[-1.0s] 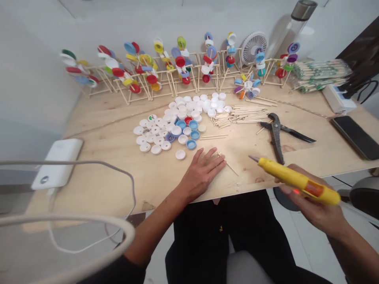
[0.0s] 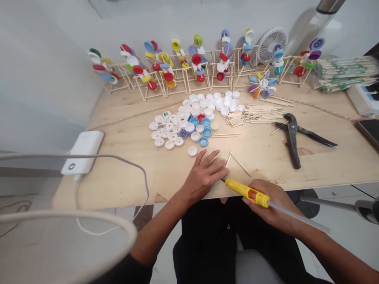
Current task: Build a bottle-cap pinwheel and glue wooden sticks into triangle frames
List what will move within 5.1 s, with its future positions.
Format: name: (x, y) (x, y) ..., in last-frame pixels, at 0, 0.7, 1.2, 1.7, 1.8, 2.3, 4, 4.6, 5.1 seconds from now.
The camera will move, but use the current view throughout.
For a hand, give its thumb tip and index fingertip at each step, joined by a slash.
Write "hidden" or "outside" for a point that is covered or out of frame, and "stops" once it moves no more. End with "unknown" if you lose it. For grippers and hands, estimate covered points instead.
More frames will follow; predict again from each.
yellow hot glue gun: (248, 192) (247, 191) (248, 193) (247, 193) (247, 192) (247, 194) (352, 196) (317, 146) (310, 139)
left hand: (220, 173)/(228, 173) (220, 174)/(227, 173) (220, 174)/(227, 173) (220, 174)/(227, 173) (221, 173)/(227, 173) (221, 174)/(227, 173) (206, 171)/(208, 168) (206, 168)/(206, 170) (204, 167)/(205, 171)
right hand: (245, 199)/(253, 202) (245, 198)/(252, 200) (245, 199)/(252, 201) (244, 199)/(253, 202) (244, 198)/(252, 201) (245, 200)/(254, 203) (310, 190)/(310, 180) (320, 151)/(319, 144) (317, 146)/(314, 141)

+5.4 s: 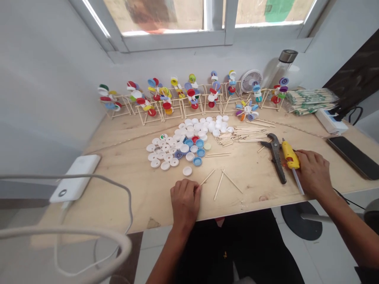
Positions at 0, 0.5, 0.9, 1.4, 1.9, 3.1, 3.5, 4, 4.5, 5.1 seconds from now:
thin wooden stick: (207, 177) (208, 181) (224, 207) (223, 204) (221, 194) (222, 196) (229, 194) (230, 193) (230, 193) (237, 192)
left hand: (198, 186)/(199, 191) (199, 191)/(200, 194) (215, 211)/(217, 218) (210, 206)/(213, 206) (208, 198)/(212, 197) (211, 199)/(215, 203) (211, 199)/(215, 202) (212, 199)/(215, 203) (213, 200)/(216, 199) (235, 195)/(236, 196)
right hand: (293, 163)/(293, 155) (283, 171)/(280, 162) (236, 207)/(230, 204) (236, 202)/(233, 206) (234, 195)/(231, 198) (232, 194)/(230, 198) (250, 185)/(245, 184) (251, 191)/(248, 190) (246, 193)/(244, 189) unknown

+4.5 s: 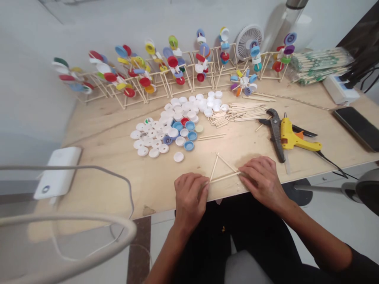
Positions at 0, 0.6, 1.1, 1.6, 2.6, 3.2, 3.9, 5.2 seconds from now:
thin wooden stick: (225, 177) (233, 174) (233, 175) (232, 175) (233, 175) (234, 175) (235, 175) (223, 179)
left hand: (207, 185)/(211, 184) (231, 179)/(232, 179) (230, 177)/(231, 180) (229, 177)/(230, 181) (229, 178)/(231, 180) (230, 177)/(235, 176) (230, 178)/(236, 174) (204, 198)/(210, 185)

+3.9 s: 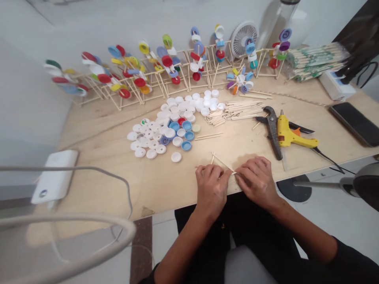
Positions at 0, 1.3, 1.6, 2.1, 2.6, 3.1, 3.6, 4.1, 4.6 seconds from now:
triangular wooden stick frame: (218, 163) (218, 168) (217, 167) (218, 169) (220, 169) (222, 169) (195, 185) (164, 184) (174, 180)
thin wooden stick: (233, 174) (221, 178) (221, 177) (221, 178) (225, 177) (227, 177) (199, 193) (171, 186) (178, 181)
left hand: (227, 177)/(234, 173) (202, 197)/(207, 185) (202, 197)/(207, 185) (202, 197)/(207, 185) (208, 174)/(209, 177) (210, 168)/(211, 171) (182, 185)/(184, 188) (153, 189)/(156, 198) (174, 164)/(175, 158)
right hand: (239, 175)/(237, 173) (244, 183)/(235, 175) (244, 182)/(235, 174) (245, 182)/(236, 175) (247, 177)/(241, 170) (247, 176)/(241, 170) stops

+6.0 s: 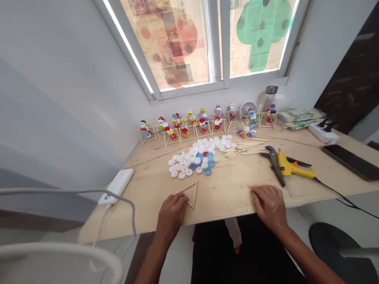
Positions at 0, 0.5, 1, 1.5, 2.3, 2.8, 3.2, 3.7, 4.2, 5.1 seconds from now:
triangular wooden stick frame: (189, 192) (188, 192) (188, 192) (188, 192) (188, 192) (189, 195) (184, 195) stops
thin wooden stick: (225, 164) (225, 164) (232, 165) (238, 190) (233, 185) (233, 185) (233, 185) (231, 183) stops
thin wooden stick: (223, 166) (223, 166) (223, 166) (223, 166) (223, 166) (223, 166) (223, 166) (227, 179) stops
left hand: (185, 203)/(190, 201) (214, 184)/(218, 184) (225, 169)/(227, 171) (235, 186)/(234, 188) (226, 195)/(229, 188) (182, 192)/(183, 191) (180, 190)/(182, 189) (230, 190)/(233, 185) (228, 194)/(232, 186) (228, 194)/(232, 187)
right hand: (257, 196)/(251, 190) (257, 196)/(250, 190) (258, 196)/(250, 190) (258, 196)/(250, 190) (243, 191)/(238, 184) (241, 192)/(237, 185) (240, 192)/(236, 186) (237, 194)/(236, 187) (239, 193)/(234, 188) (238, 185)/(238, 188)

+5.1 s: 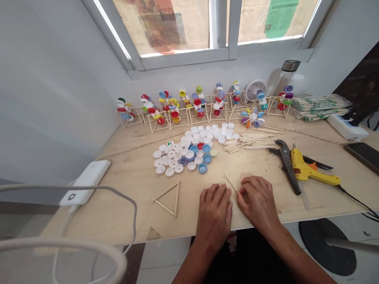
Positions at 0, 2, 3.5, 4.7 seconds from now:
yellow hot glue gun: (303, 169) (269, 185) (248, 184) (256, 189)
thin wooden stick: (233, 185) (234, 194) stops
right hand: (241, 191)/(241, 195) (264, 194)/(261, 187) (243, 188)/(251, 194) (250, 196)/(254, 197)

